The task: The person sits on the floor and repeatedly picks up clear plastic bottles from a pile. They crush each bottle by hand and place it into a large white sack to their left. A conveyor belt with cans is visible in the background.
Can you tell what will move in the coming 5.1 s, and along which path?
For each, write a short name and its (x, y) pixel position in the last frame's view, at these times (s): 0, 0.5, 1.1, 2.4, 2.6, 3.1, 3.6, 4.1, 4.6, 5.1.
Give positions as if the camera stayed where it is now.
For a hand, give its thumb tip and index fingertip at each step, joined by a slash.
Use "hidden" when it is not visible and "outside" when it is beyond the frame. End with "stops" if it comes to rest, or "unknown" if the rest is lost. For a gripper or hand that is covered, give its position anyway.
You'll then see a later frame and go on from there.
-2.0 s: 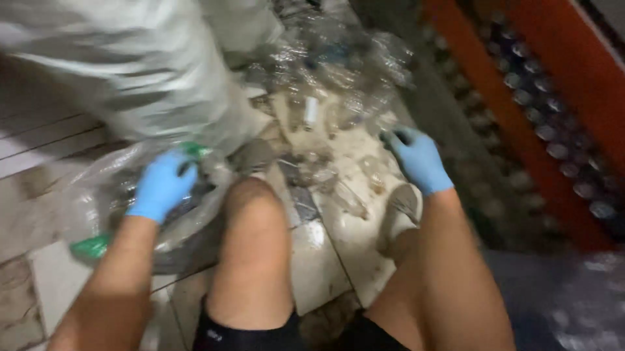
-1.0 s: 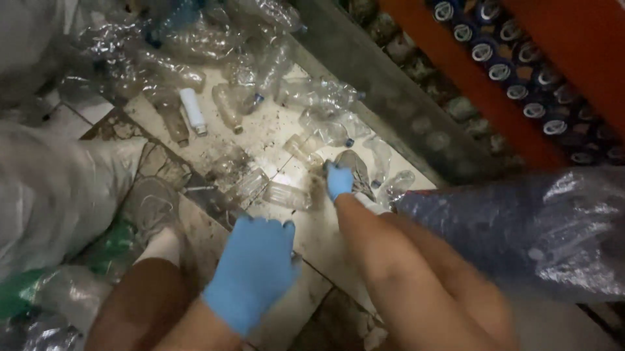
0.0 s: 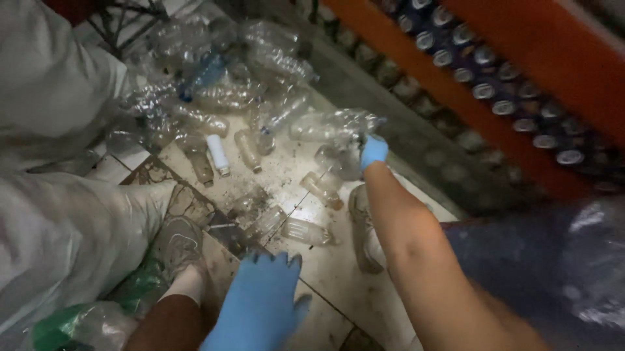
large clear plastic bottle: (333, 127) (290, 250) (269, 225) (268, 132) (271, 137) (254, 144) (247, 125) (251, 131) (255, 143) (252, 157)
left hand: (310, 298)/(293, 268) (302, 244)/(267, 208) (244, 188)/(241, 173) (278, 203)/(270, 191) (301, 222)/(276, 194) (280, 206)/(261, 187) (259, 190)/(248, 182) (268, 195)/(258, 181) (264, 206)/(253, 190) (267, 202)/(271, 194)
right hand: (365, 135)/(364, 139) (326, 180)/(325, 160) (280, 245)/(287, 206) (285, 182)/(296, 167) (286, 183)/(294, 165) (279, 199)/(286, 180) (271, 189)/(278, 180) (272, 187)/(284, 179) (276, 202)/(279, 182) (279, 187)/(277, 187)

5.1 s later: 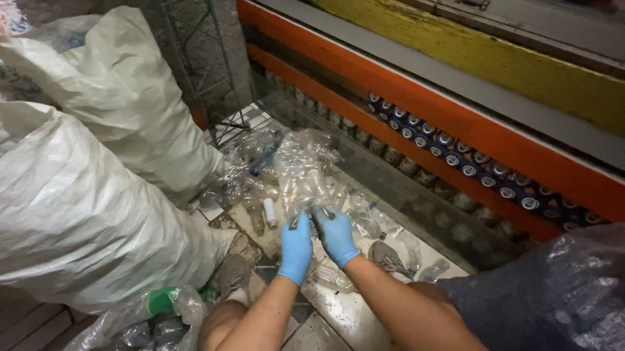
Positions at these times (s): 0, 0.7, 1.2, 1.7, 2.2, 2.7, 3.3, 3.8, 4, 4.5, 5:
large clear plastic bottle: (303, 180) (299, 178) (304, 184) (310, 186) (306, 195) (302, 215) (309, 231) (314, 242) (307, 226) (288, 197) (272, 194)
left hand: (308, 207)/(310, 208) (310, 201)/(308, 203) (304, 206)/(298, 202) (312, 213)/(303, 205) (308, 209)/(303, 204) (300, 200)/(295, 198) (307, 208)/(298, 198) (310, 212)/(304, 203) (297, 200)/(288, 193) (293, 193)/(287, 192) (277, 195)/(281, 194)
right hand: (315, 206)/(313, 209) (310, 206)/(309, 217) (323, 208)/(316, 212) (318, 209)/(314, 212) (315, 215)/(310, 212) (311, 212)/(311, 210) (311, 218)/(313, 205) (317, 214)/(323, 206) (315, 203)/(318, 190) (305, 214)/(305, 208) (306, 209)/(311, 206)

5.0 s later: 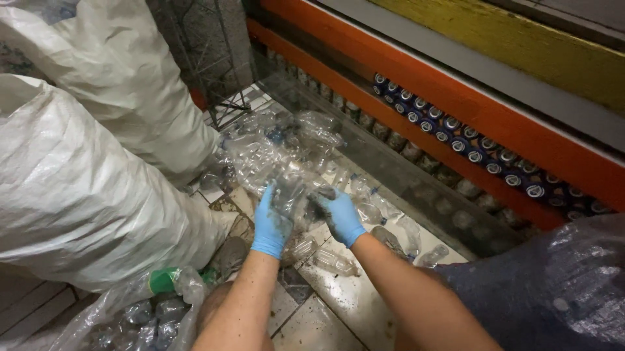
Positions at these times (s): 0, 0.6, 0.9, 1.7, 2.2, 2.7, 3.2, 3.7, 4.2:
large clear plastic bottle: (272, 177) (277, 180) (279, 181) (257, 192) (280, 188) (286, 186) (288, 187) (296, 191) (287, 183)
left hand: (277, 178)/(282, 177) (269, 182)/(289, 176) (268, 181)/(294, 177) (256, 188)/(277, 192) (276, 182)/(294, 188) (299, 183)/(303, 183) (293, 183)/(284, 190) (310, 192)/(305, 198) (304, 185)/(283, 179)
right hand: (307, 193)/(312, 190) (309, 207)/(310, 210) (307, 210)/(309, 212) (293, 217)/(299, 213) (308, 215)/(295, 212) (293, 236)/(293, 228) (293, 231)/(292, 223) (292, 234)/(296, 220) (289, 227)/(293, 221)

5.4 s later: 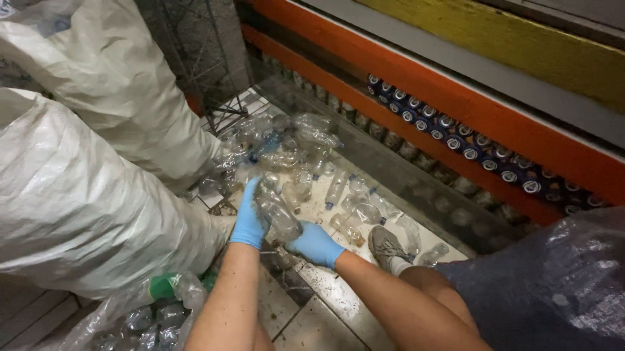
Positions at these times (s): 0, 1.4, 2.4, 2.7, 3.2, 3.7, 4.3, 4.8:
left hand: (260, 172)/(268, 177) (259, 179)/(258, 180) (273, 184)/(267, 191) (297, 190)/(286, 194) (292, 193)/(282, 194) (272, 171)/(282, 189) (262, 173)/(274, 186) (277, 176)/(262, 177)
right hand: (284, 250)/(288, 239) (275, 255)/(284, 249) (284, 241)/(296, 237) (293, 236)/(304, 230) (294, 234)/(303, 227) (285, 238)/(294, 234) (297, 211)/(303, 215) (292, 216)/(296, 215)

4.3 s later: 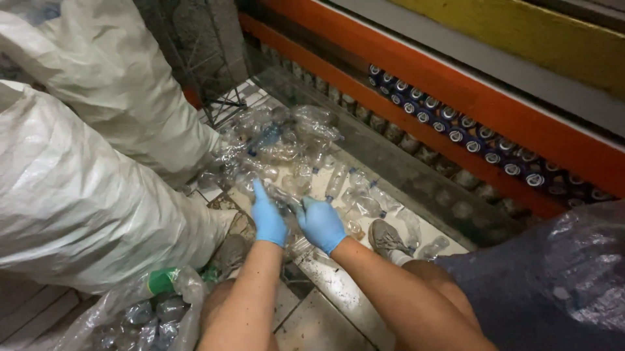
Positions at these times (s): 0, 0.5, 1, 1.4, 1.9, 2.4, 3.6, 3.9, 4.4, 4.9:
large clear plastic bottle: (273, 195) (273, 190) (304, 198) (296, 204) (301, 205) (312, 203) (320, 196) (297, 216) (293, 218) (304, 203)
left hand: (261, 168)/(274, 180) (276, 171)/(262, 172) (324, 204)/(308, 180) (302, 189)/(284, 173) (325, 206)/(307, 192) (327, 213)/(322, 201) (322, 211)/(296, 168) (293, 184)/(290, 185) (272, 179)/(280, 197) (315, 219)/(305, 187)
right hand: (297, 206)/(303, 211) (292, 211)/(295, 210) (311, 205)/(307, 202) (305, 206)/(300, 206) (312, 202)/(307, 203) (309, 197)/(308, 196) (310, 209)/(314, 186) (288, 250)/(296, 200) (284, 243)/(300, 205) (315, 226)/(312, 191)

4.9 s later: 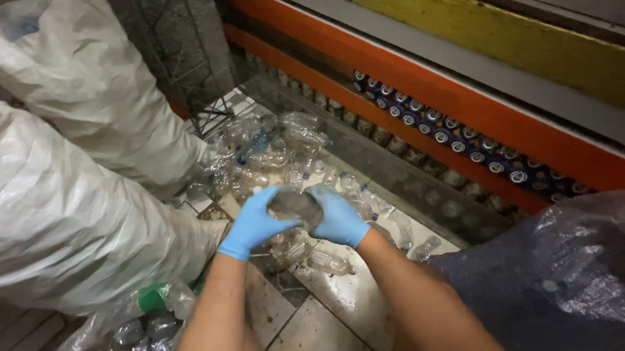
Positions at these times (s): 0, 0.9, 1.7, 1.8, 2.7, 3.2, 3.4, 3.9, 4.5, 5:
large clear plastic bottle: (294, 208) (303, 216) (297, 228) (297, 231) (291, 241) (292, 232) (297, 209) (297, 202) (298, 202) (306, 195)
left hand: (306, 223)/(295, 192) (309, 226)/(301, 206) (305, 227)/(302, 210) (307, 230)/(304, 205) (251, 221)/(286, 203) (262, 214)/(269, 195) (267, 204)/(265, 187) (288, 197)/(291, 194) (311, 190)/(296, 186) (300, 181)/(296, 181)
right hand: (307, 230)/(302, 195) (310, 228)/(311, 216) (297, 230)/(293, 224) (300, 238)/(297, 229) (279, 266)/(293, 227) (276, 237)/(292, 231) (283, 208)/(298, 195) (294, 207)/(305, 193) (308, 191)/(314, 188) (313, 183)/(314, 187)

